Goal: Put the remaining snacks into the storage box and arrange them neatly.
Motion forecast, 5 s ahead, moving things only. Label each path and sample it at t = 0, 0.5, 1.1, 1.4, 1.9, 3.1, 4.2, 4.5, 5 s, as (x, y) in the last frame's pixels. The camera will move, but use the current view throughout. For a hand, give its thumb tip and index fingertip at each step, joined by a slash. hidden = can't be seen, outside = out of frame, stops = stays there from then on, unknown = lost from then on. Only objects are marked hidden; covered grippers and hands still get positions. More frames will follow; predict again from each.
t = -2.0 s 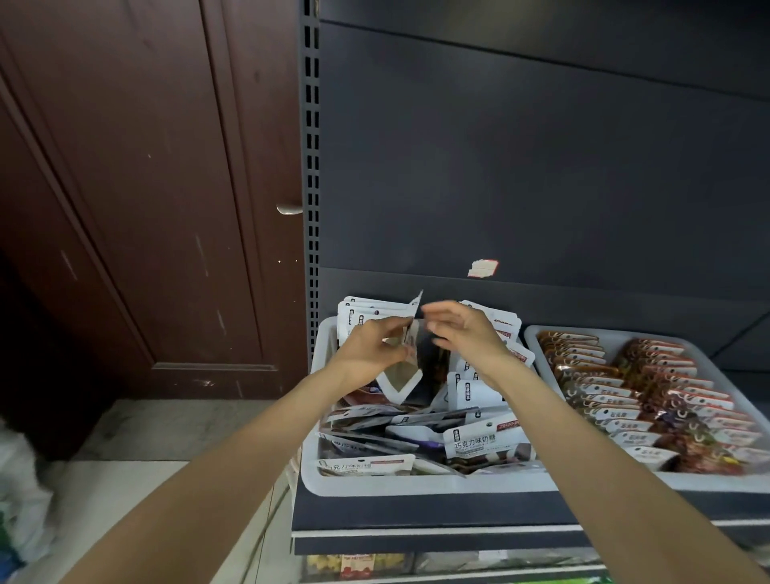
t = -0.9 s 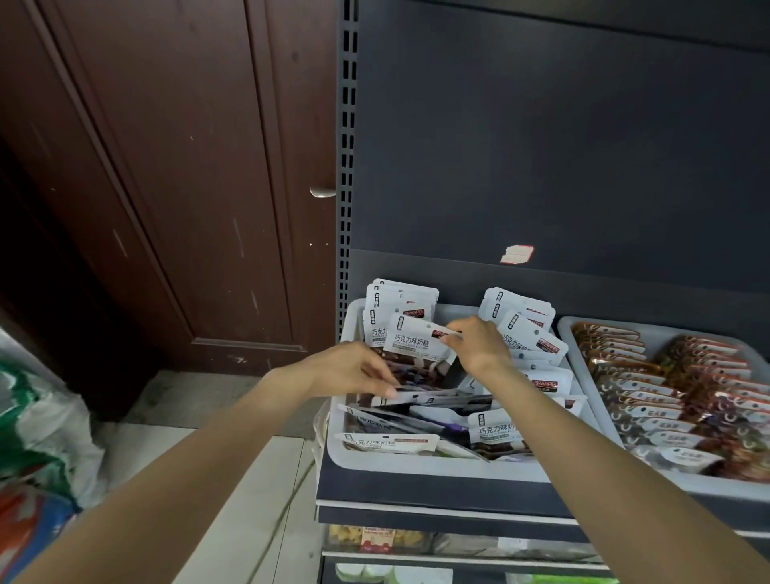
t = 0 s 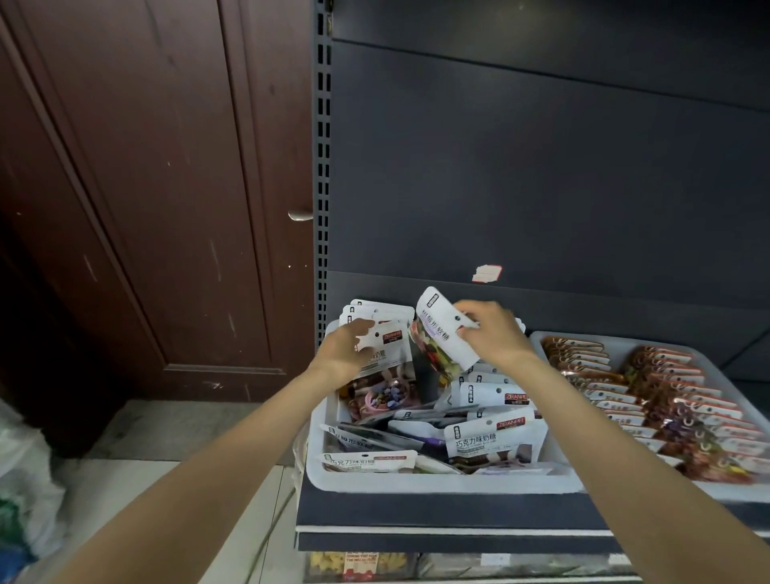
white and brown chocolate candy pouch: (380, 367) (357, 386) hidden hidden hidden hidden hidden hidden hidden
berry gummy pouch with purple back: (443, 337) (406, 371) (383, 374) (383, 376) (380, 375) (375, 371) hidden hidden (377, 384)
berry gummy pouch with purple back: hidden hidden hidden hidden hidden hidden (371, 385) (383, 382) (440, 353)
left hand: (372, 345)/(372, 322) (360, 340)/(370, 323) (363, 348)/(350, 304) (358, 347)/(359, 305) (371, 354)/(361, 319) (355, 304)/(348, 310) (351, 343)/(359, 346) (370, 341)/(381, 347) (459, 373)/(431, 318)
right hand: (464, 327)/(441, 314) (422, 340)/(408, 331) (386, 357)/(408, 327) (403, 353)/(410, 340) (396, 346)/(411, 329) (389, 315)/(398, 294) (406, 387)/(408, 371) (408, 358)/(402, 347) (465, 345)/(467, 360)

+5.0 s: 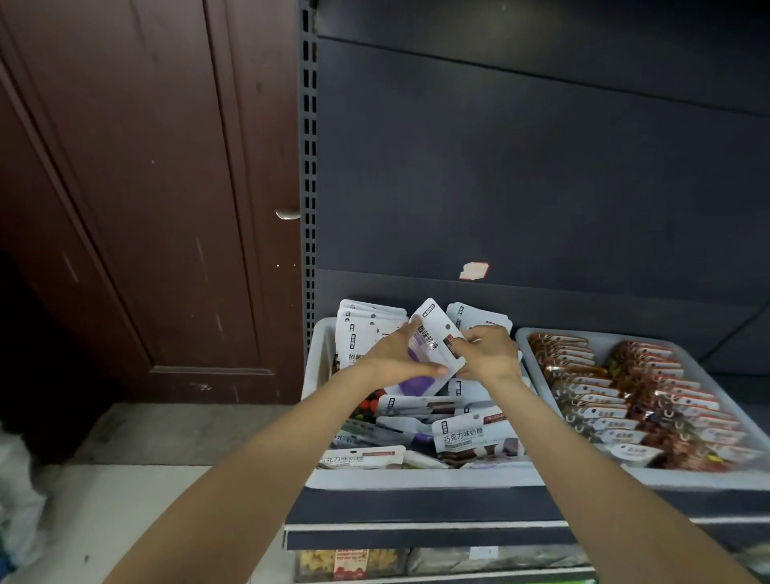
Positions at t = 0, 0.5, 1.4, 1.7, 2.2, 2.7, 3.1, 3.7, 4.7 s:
berry gummy pouch with purple back: (427, 349) (425, 340) (387, 341) (387, 341) hidden hidden hidden hidden hidden
star gummy pouch with green back: hidden (408, 388) (385, 375) (378, 367) (370, 358) (359, 359) hidden hidden hidden
star gummy pouch with green back: hidden (425, 401) (412, 387) (407, 380) (428, 368) (444, 349) (374, 373) (372, 370) (362, 394)
berry gummy pouch with purple back: (407, 427) (407, 427) (407, 427) (407, 427) (407, 427) (407, 427) (407, 427) (408, 400) (403, 356)
left hand: (447, 368)/(419, 315) (399, 341)/(398, 346) (368, 361)/(376, 346) (373, 353)/(378, 349) (339, 333)/(335, 322) (453, 370)/(448, 341) (353, 356)/(352, 346) (373, 372)/(374, 335) (359, 373)/(347, 349)
right hand: (452, 341)/(454, 356) (447, 327)/(453, 318) (425, 355)/(420, 355) (427, 348)/(415, 346) (467, 330)/(453, 333) (455, 316)/(460, 327) (424, 356)/(413, 340) (410, 371)/(406, 374) (441, 349)/(447, 347)

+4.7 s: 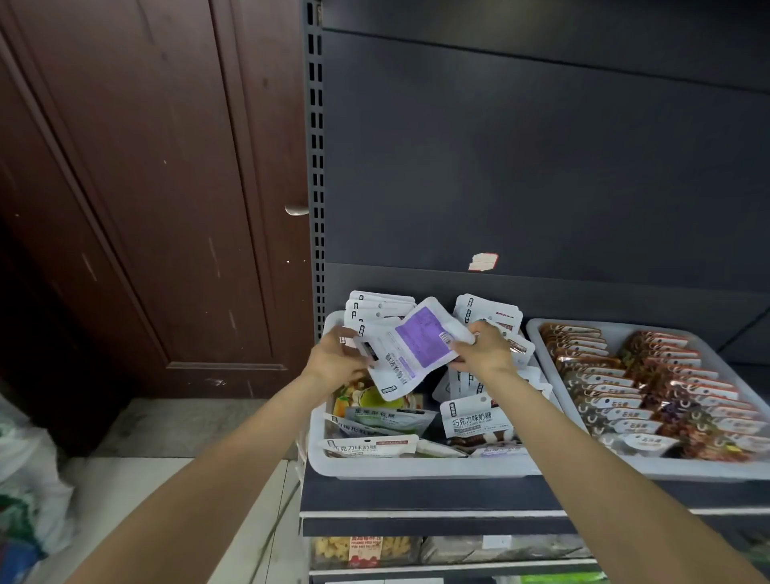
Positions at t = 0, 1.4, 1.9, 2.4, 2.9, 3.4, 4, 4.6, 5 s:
berry gummy pouch with purple back: (413, 347) (419, 361) (418, 347) (383, 369) (376, 368) hidden hidden hidden hidden
star gummy pouch with green back: (391, 420) (391, 420) (391, 420) (391, 420) (391, 420) (398, 408) (407, 389) (393, 363) (399, 401)
left hand: (369, 364)/(358, 341) (387, 329)/(378, 316) (438, 314)/(427, 330) (364, 355)/(367, 344) (358, 360)/(352, 335) (375, 369)/(377, 370) (431, 387)/(405, 344) (359, 339)/(370, 324) (380, 406)/(363, 379)
right hand: (451, 340)/(456, 338) (443, 336)/(439, 341) (425, 337)/(416, 332) (412, 352)/(413, 351) (400, 352)/(394, 350) (408, 387)/(406, 362) (416, 326)/(405, 342) (409, 351)/(415, 321) (425, 387)/(418, 356)

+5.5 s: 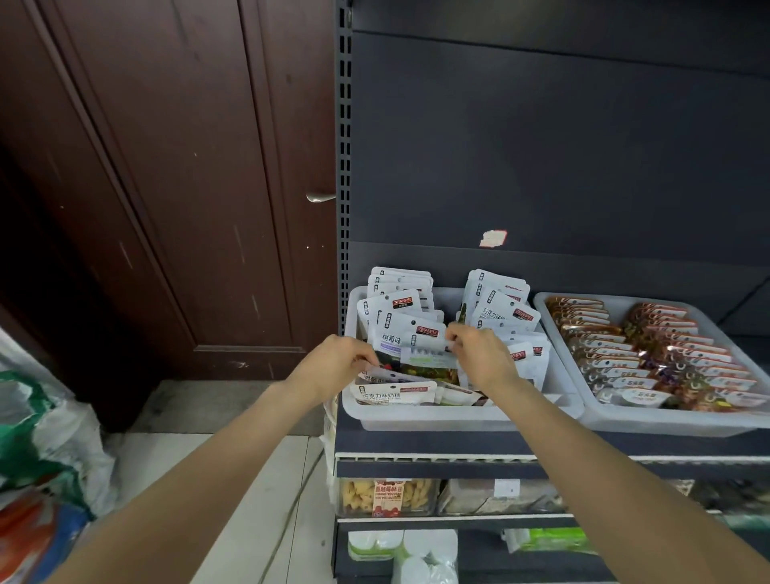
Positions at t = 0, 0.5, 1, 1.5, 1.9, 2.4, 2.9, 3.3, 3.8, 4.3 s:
berry gummy pouch with purple back: (385, 374) (407, 349) (443, 297) (422, 305) (409, 341) (393, 345) stops
star gummy pouch with green back: hidden (449, 376) (449, 376) (449, 376) (449, 376) (440, 364) (454, 338) (472, 315) (446, 295) (449, 293)
left hand: (366, 360)/(377, 365) (387, 314)/(396, 307) (451, 345)/(438, 291) (385, 296)/(387, 298) (394, 314)/(385, 296) (396, 375)/(397, 343) (400, 358)/(395, 313) (405, 367)/(399, 315) (389, 327)/(392, 320) (373, 319)/(380, 318)
right hand: (458, 346)/(446, 344) (435, 333)/(434, 334) (467, 286)/(473, 304) (446, 302)/(446, 288) (440, 322)/(441, 307) (459, 332)/(455, 337) (502, 310)/(499, 305) (514, 290)/(517, 265) (474, 263)/(478, 264) (462, 263)/(459, 273)

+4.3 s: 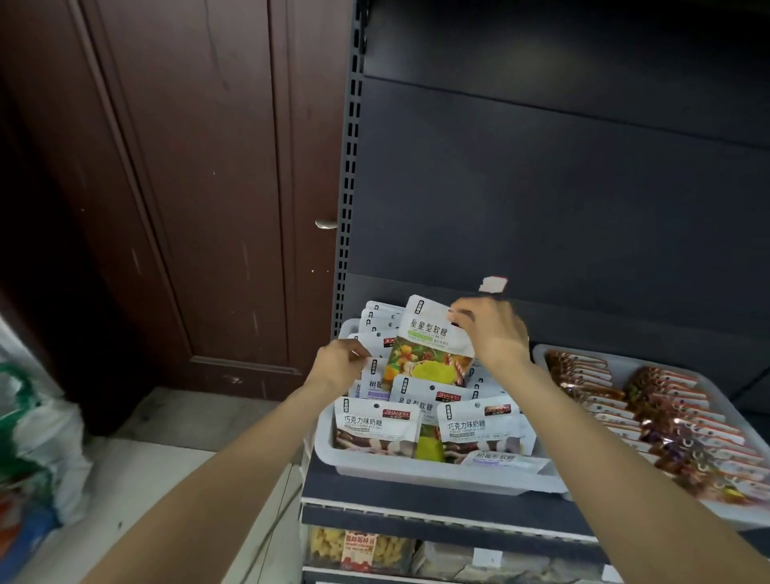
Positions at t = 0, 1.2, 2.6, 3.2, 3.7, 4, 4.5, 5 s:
star gummy pouch with green back: (431, 344) (380, 397) hidden hidden hidden hidden hidden hidden
white and brown chocolate candy pouch: (377, 426) (362, 458) (386, 434) (387, 421) (386, 428) (387, 423) (383, 443) (383, 443)
stack of white snack pouches: (381, 317) (381, 317) (381, 317) (381, 317) (381, 317) (381, 317) (394, 330) (383, 332)
left hand: (359, 356)/(366, 356) (346, 455)/(360, 455) (392, 406)/(373, 345) (394, 392)/(386, 346) (392, 395)/(387, 378) (383, 410)/(388, 381) (379, 331)/(367, 322) (362, 308)/(351, 305)
right hand: (454, 309)/(451, 319) (404, 408)/(403, 402) (407, 386)/(407, 385) (406, 350)/(413, 320) (408, 352)/(423, 356) (409, 356)/(408, 347) (403, 329)/(406, 322) (396, 328)/(395, 314)

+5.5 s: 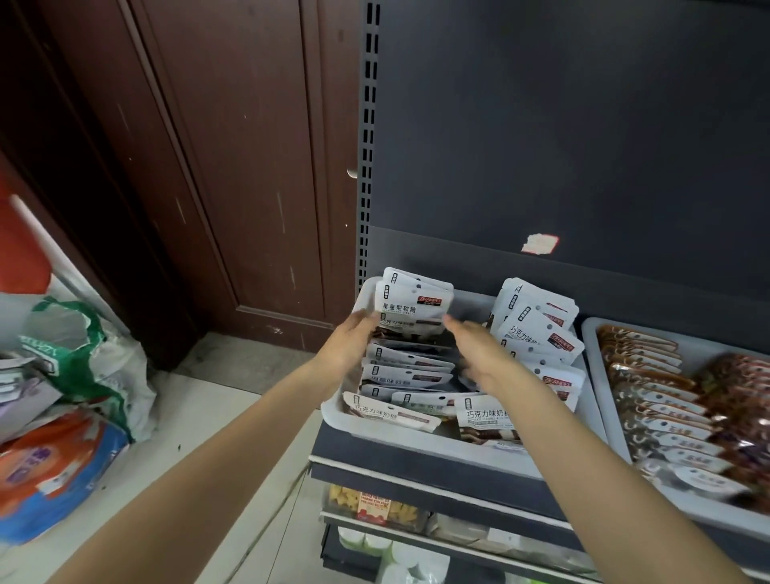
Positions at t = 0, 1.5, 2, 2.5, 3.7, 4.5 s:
white and brown chocolate candy pouch: (487, 417) (487, 417) (487, 417) (468, 415) (411, 390) (392, 378)
stack of white snack pouches: (413, 303) (408, 285) (416, 285) stops
left hand: (377, 306)/(369, 305) (400, 277)/(382, 259) (388, 312)/(389, 278) (374, 360)/(383, 362) (369, 339)/(372, 314) (348, 327)/(381, 343)
right hand: (441, 312)/(453, 320) (428, 284)/(441, 273) (450, 300)/(465, 277) (473, 394)/(461, 385) (433, 390)/(430, 396) (439, 352)/(444, 342)

